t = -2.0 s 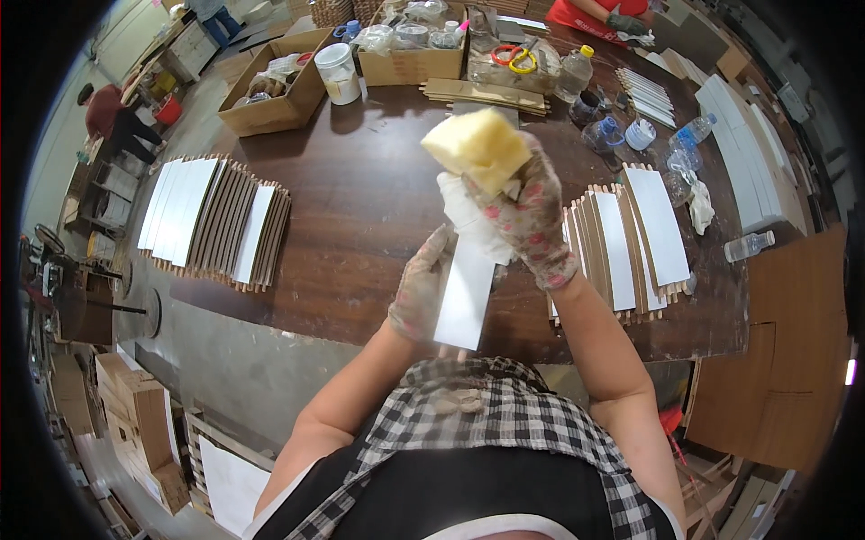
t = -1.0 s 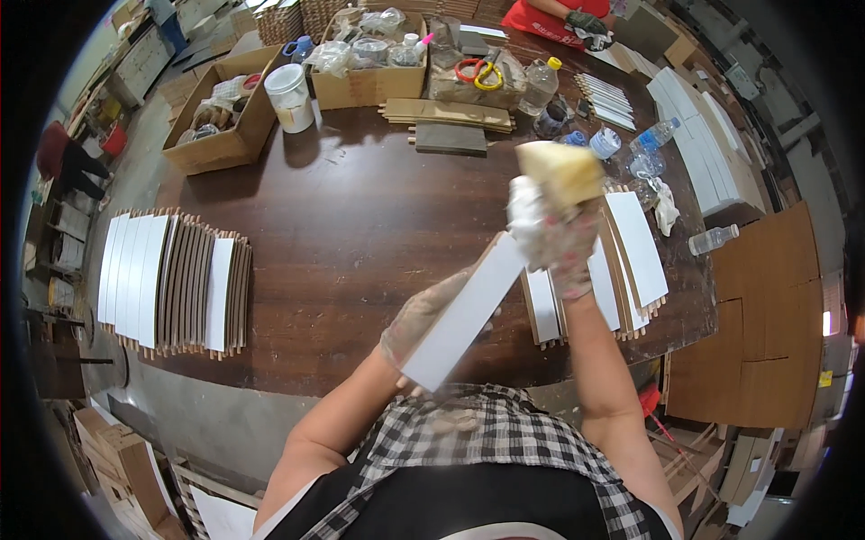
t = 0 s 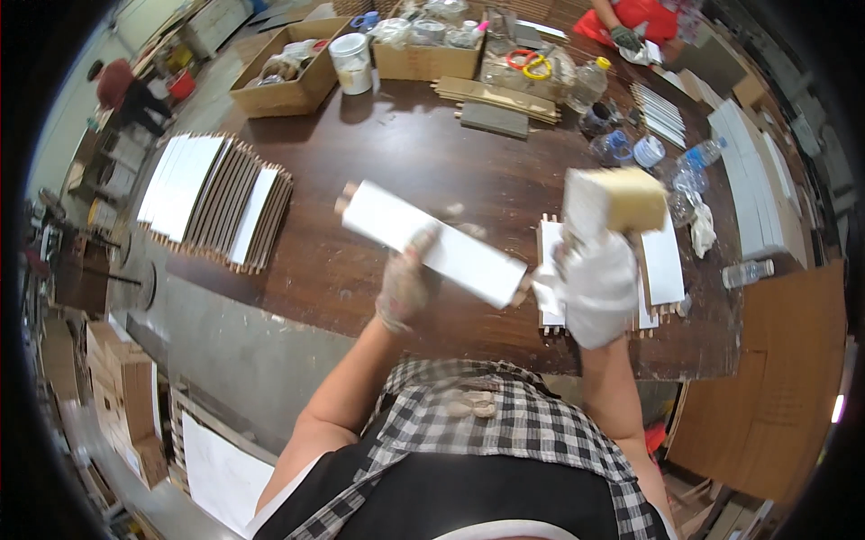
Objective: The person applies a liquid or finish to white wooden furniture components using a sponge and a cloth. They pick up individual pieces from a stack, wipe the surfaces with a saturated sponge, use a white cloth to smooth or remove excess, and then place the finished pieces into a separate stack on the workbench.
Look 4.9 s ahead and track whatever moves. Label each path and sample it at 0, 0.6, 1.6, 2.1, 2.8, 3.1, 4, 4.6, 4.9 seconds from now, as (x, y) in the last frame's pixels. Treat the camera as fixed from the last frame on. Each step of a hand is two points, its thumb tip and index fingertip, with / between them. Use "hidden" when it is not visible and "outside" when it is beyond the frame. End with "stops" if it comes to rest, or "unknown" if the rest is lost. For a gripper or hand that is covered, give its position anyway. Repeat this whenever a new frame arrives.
yellow sponge: (616, 201) (554, 279) (560, 302) (561, 292) (561, 180) (574, 230) (667, 251) (713, 327) (704, 317)
white cloth: (592, 290) (541, 344) (551, 352) (554, 346) (521, 260) (536, 290) (619, 302) (667, 361) (658, 355)
white wooden slat with dowels: (432, 244) (451, 259) (435, 262) (427, 258) (462, 251) (406, 224) (271, 214) hidden hidden
white wooden slat with dowels: hidden hidden hidden hidden hidden hidden (540, 265) (536, 248) (525, 238)
left hand: (433, 223)/(455, 208) (407, 209)/(465, 201) (389, 214)/(447, 202) (384, 209)/(439, 198) (418, 211)/(473, 197) (373, 194)/(418, 190) (329, 190)/(326, 174) (531, 281)/(513, 220) (496, 270)/(499, 214)
right hand: (614, 246)/(588, 213) (536, 311)/(542, 268) (555, 335)/(568, 269) (551, 330)/(560, 278) (576, 231)/(581, 182) (596, 268)/(580, 239) (653, 281)/(660, 265) (704, 342)/(707, 329) (692, 334)/(697, 321)

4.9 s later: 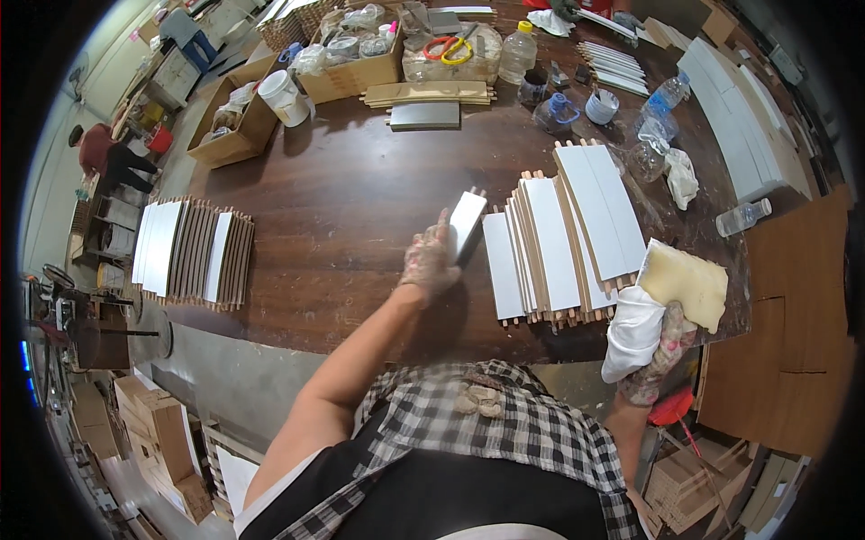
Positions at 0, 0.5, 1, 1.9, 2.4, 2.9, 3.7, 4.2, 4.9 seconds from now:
yellow sponge: (683, 282) (623, 258) (552, 278) (478, 302) (465, 309) (469, 314) (519, 253) (389, 226) (477, 110)
white cloth: (631, 333) (583, 320) (530, 344) (469, 352) (457, 351) (462, 352) (497, 311) (482, 264) (454, 183)
white wooden slat with dowels: (459, 232) (355, 259) (369, 268) (349, 255) (351, 252) (357, 248) (363, 241) (391, 314) (410, 258)
left hand: (449, 268)/(439, 212) (375, 257)/(333, 223) (390, 267)/(375, 245) (372, 229)/(365, 190) (379, 236)/(365, 186) (383, 235)/(374, 184) (360, 214)/(389, 201) (410, 255)/(441, 219) (435, 239)/(454, 217)
right hand: (668, 305)/(676, 287) (629, 289)/(630, 263) (572, 293)/(565, 271) (475, 336)/(487, 276) (475, 352)/(483, 282) (499, 336)/(487, 277) (504, 286)/(540, 235) (403, 255)/(410, 189) (452, 146)/(482, 104)

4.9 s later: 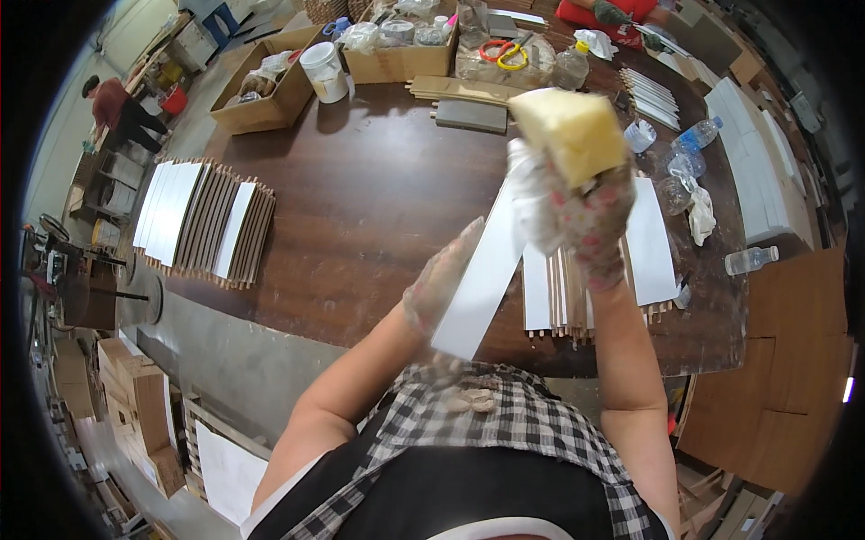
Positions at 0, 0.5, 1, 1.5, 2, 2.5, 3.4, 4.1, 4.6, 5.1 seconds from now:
yellow sponge: (569, 132) (609, 173) (587, 173) (532, 302) (578, 184) (570, 212) (510, 302) (560, 137) (486, 328) (601, 255)
white cloth: (534, 200) (574, 257) (530, 238) (519, 357) (551, 255) (547, 281) (515, 352) (528, 196) (466, 367) (563, 324)
white wooden slat with dowels: (484, 270) (480, 275) (468, 245) (462, 241) (461, 279) (463, 267) (451, 225) (477, 267) (448, 229) (443, 238)
left hand: (495, 250)/(511, 229) (489, 234)/(506, 231) (504, 266)/(509, 261) (459, 245)/(454, 213) (464, 266)/(463, 231) (459, 261)/(460, 222) (445, 206)/(450, 184) (459, 238)/(485, 222) (424, 203)/(454, 198) (437, 250)/(447, 244)
right hand: (538, 163)/(574, 128) (613, 208)/(597, 185) (565, 219)/(576, 190) (522, 332)/(549, 268) (563, 213)/(584, 183) (553, 248)/(577, 206) (524, 340)/(521, 280) (539, 167)/(578, 132) (483, 347)/(510, 289) (623, 281)/(597, 256)

